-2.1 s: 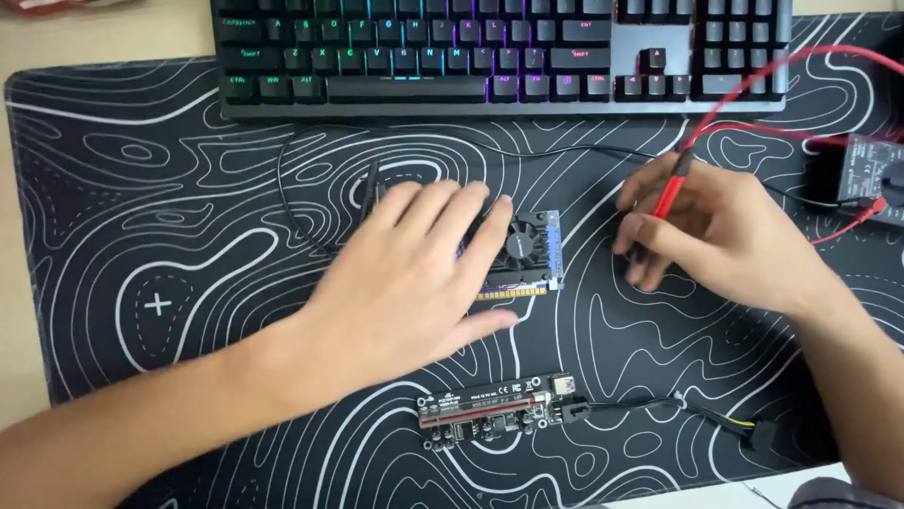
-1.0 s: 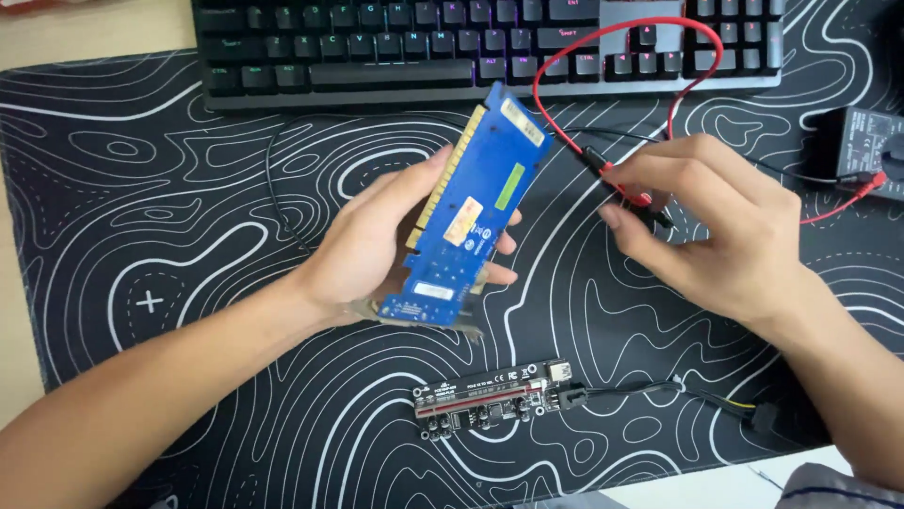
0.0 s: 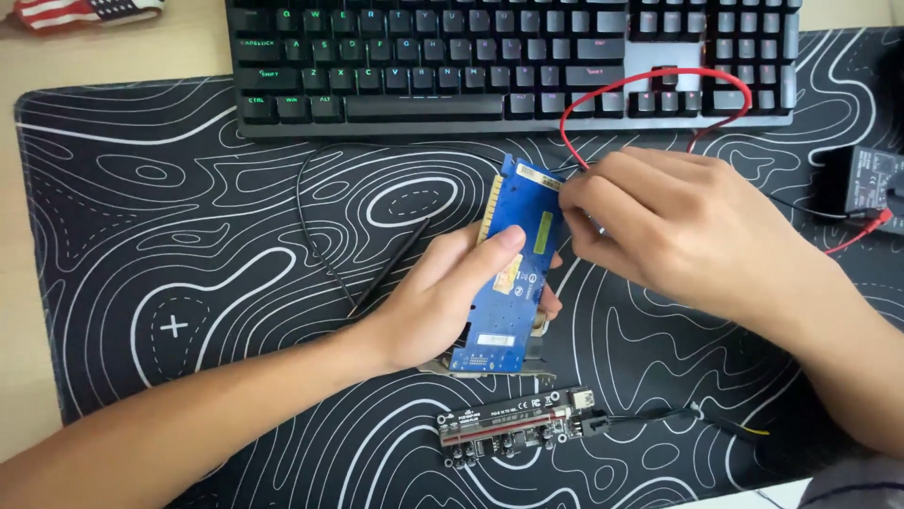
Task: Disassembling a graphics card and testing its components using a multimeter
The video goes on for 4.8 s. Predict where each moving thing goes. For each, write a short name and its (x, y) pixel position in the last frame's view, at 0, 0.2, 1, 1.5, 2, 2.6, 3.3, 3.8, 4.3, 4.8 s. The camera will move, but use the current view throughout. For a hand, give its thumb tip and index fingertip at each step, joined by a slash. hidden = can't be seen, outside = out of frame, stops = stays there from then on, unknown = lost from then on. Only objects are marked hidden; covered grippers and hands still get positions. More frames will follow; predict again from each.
blue graphics card: (508, 269) (509, 270) (504, 267) (508, 282) (500, 302) (505, 302) (512, 314) (485, 273) stops
left hand: (517, 233)/(555, 267) (518, 234)/(554, 265) (515, 231)/(544, 260) (511, 253)/(553, 271) (524, 250)/(548, 306) (519, 280)/(531, 311) (538, 288)/(551, 304) (493, 232)/(539, 263) (502, 249)/(548, 280) (498, 237)/(543, 279)
right hand: (574, 193)/(588, 207) (576, 195)/(588, 210) (566, 210)/(573, 208) (593, 205)/(603, 188) (572, 244)/(591, 245) (559, 229)/(566, 232) (574, 225)/(571, 233) (564, 223)/(577, 198) (562, 229)/(561, 212) (565, 219)/(552, 204)

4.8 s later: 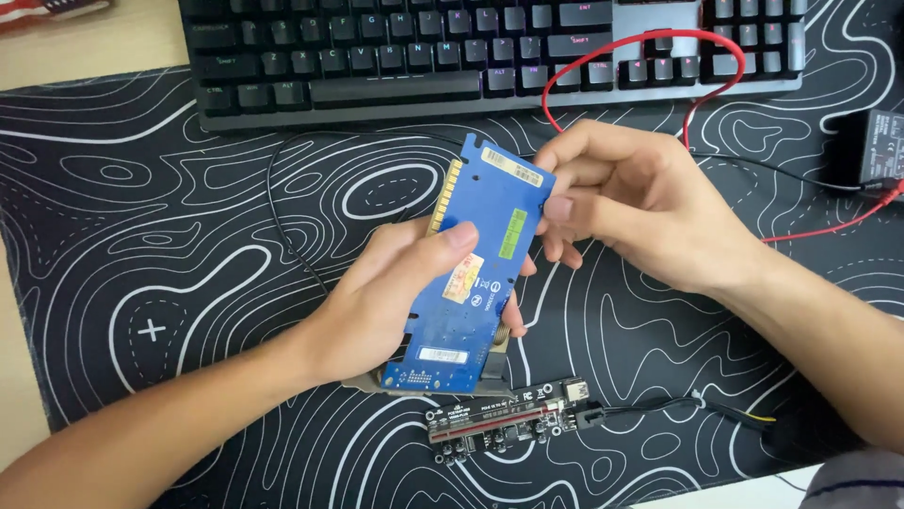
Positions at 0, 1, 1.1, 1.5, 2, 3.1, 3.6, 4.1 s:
blue graphics card: (469, 269) (477, 274) (477, 281) (492, 293) (472, 303) (444, 292) (447, 311) (446, 326)
left hand: (470, 230)/(526, 271) (488, 241)/(515, 269) (500, 251)/(508, 286) (535, 291)/(563, 228) (506, 241)/(512, 329) (482, 217)/(490, 323) (494, 241)/(491, 350) (501, 260)/(491, 362)
right hand: (548, 205)/(535, 189) (544, 196)/(536, 151) (541, 180)/(550, 158) (535, 218)/(545, 206) (527, 220)/(539, 213) (522, 214)/(523, 201) (544, 232)/(531, 225) (538, 253)/(532, 255)

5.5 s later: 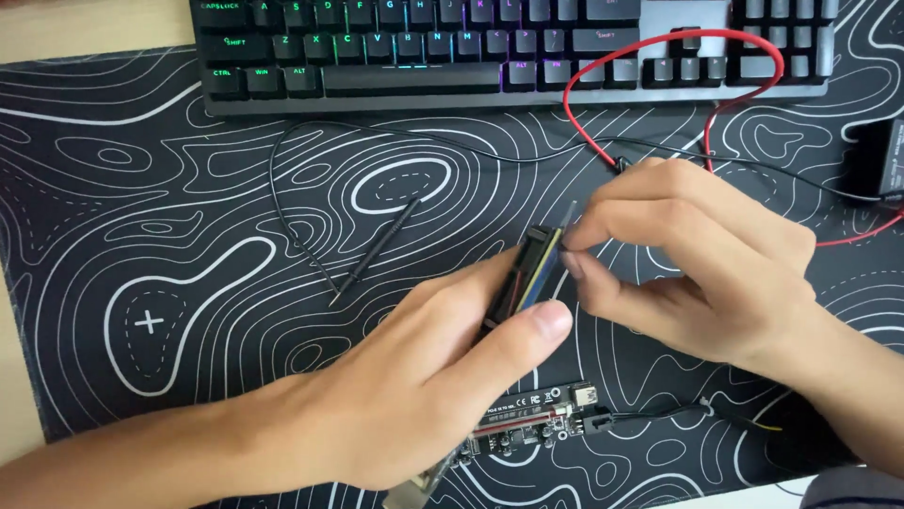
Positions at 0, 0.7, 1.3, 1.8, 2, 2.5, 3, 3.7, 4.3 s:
blue graphics card: (516, 304) (528, 310) (519, 304) (513, 296) (530, 302) (533, 307) (497, 320) (494, 298) (491, 333)
left hand: (558, 307)/(564, 331) (580, 331)/(586, 310) (567, 310)/(583, 319) (565, 301)/(583, 276) (582, 329)/(581, 222) (585, 343)/(594, 242) (531, 278)/(537, 360) (508, 232)/(548, 317) (533, 246)/(540, 362)
right hand: (569, 236)/(581, 233) (577, 243)/(600, 236) (573, 226)/(577, 237) (562, 227)/(577, 235) (571, 244)/(594, 248) (574, 256)/(594, 253) (570, 222)/(558, 189) (550, 202)/(569, 172) (551, 311)/(517, 288)

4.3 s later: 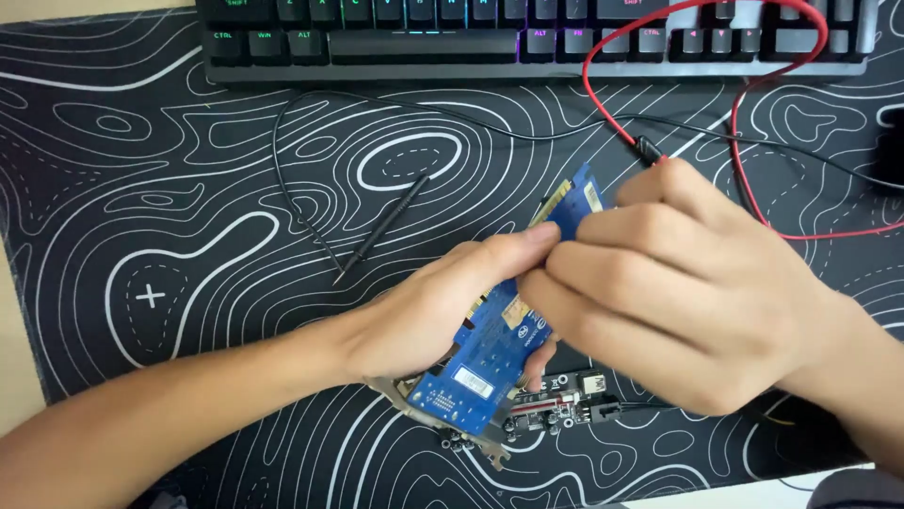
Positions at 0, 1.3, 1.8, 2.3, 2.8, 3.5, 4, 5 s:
blue graphics card: (506, 318) (486, 307) (499, 328) (497, 347) (512, 314) (483, 370) (495, 370) (515, 333)
left hand: (553, 228)/(556, 350) (527, 214)/(543, 330) (548, 218)/(566, 341) (546, 235)/(575, 319) (521, 217)/(580, 299) (563, 269)/(537, 397) (565, 256)/(538, 403) (525, 214)/(567, 333)
right hand: (572, 297)/(535, 272) (527, 324)/(508, 267) (567, 305)/(532, 276) (541, 305)/(549, 303) (521, 292)/(540, 293) (525, 370)/(522, 331) (529, 333)/(554, 344) (537, 290)/(538, 260)

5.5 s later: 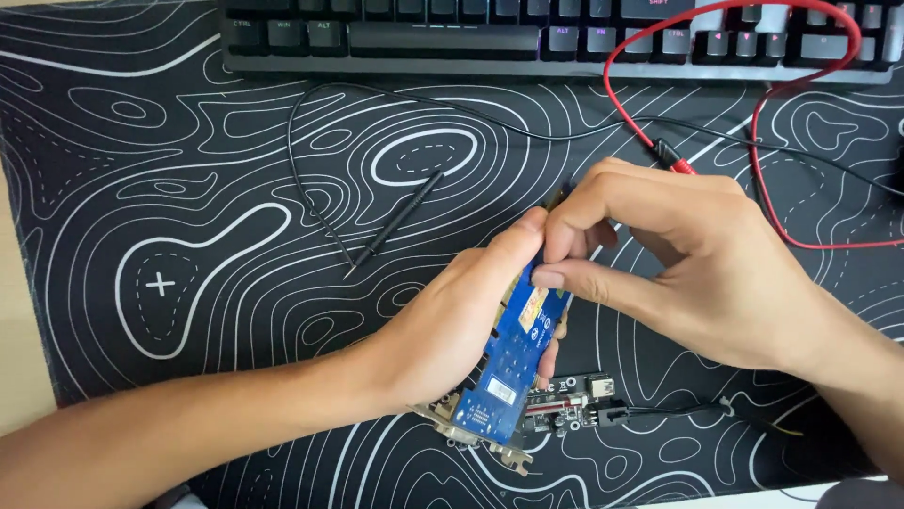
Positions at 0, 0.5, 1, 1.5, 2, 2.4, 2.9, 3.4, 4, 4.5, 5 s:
blue graphics card: (523, 328) (520, 322) (521, 315) (500, 203) (533, 214) (573, 256) (576, 296) (556, 270) (560, 292) (559, 301) (558, 301)
left hand: (538, 216)/(571, 327) (534, 207)/(571, 315) (534, 207)/(568, 318) (456, 135)/(535, 243) (461, 210)/(587, 178) (547, 255)/(584, 240) (563, 293)/(569, 284) (555, 261)/(570, 248) (559, 286)/(569, 277) (560, 296)/(567, 291) (556, 294)/(555, 296)
right hand: (543, 281)/(550, 259) (545, 277)/(548, 251) (541, 274)/(554, 255) (545, 256)/(524, 254) (556, 244)/(508, 230) (615, 262)/(611, 265) (604, 288)/(596, 249) (598, 218)/(591, 208) (574, 234)/(590, 229) (592, 228)/(609, 251) (599, 230)/(606, 245)

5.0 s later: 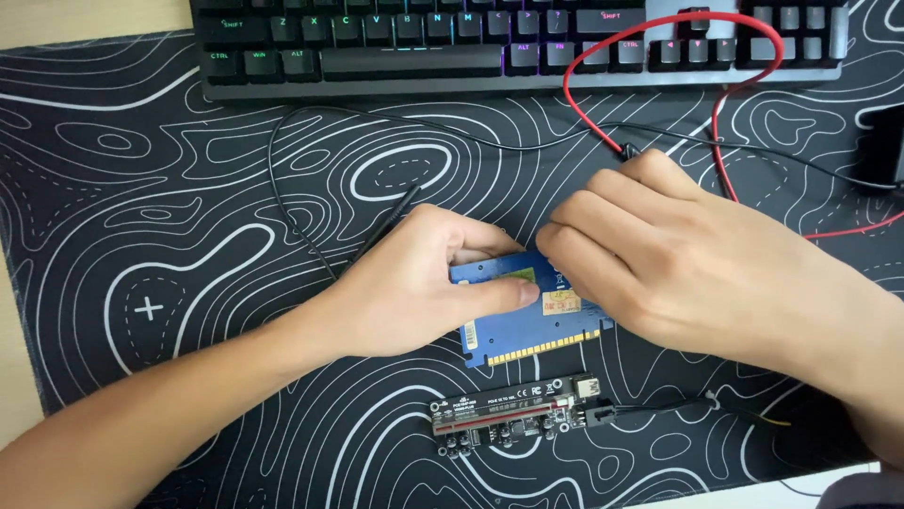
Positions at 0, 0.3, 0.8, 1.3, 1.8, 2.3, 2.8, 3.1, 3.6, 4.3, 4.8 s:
left hand: (536, 297)/(537, 299) (537, 297)/(547, 292) (540, 298)/(553, 288) (541, 295)/(553, 292) (537, 299)/(548, 294) (539, 303)/(549, 300) (539, 301)/(533, 316) (540, 302)/(551, 296) (541, 303)/(552, 300) (541, 305)/(554, 303) (542, 304)/(557, 289)
right hand: (573, 233)/(582, 248) (572, 233)/(572, 241) (554, 262)/(584, 265) (552, 256)/(588, 267) (554, 252)/(575, 252) (555, 255)/(584, 266) (553, 259)/(575, 260) (574, 259)/(561, 257) (573, 264)/(555, 261) (572, 267)/(567, 277) (564, 267)/(556, 268)

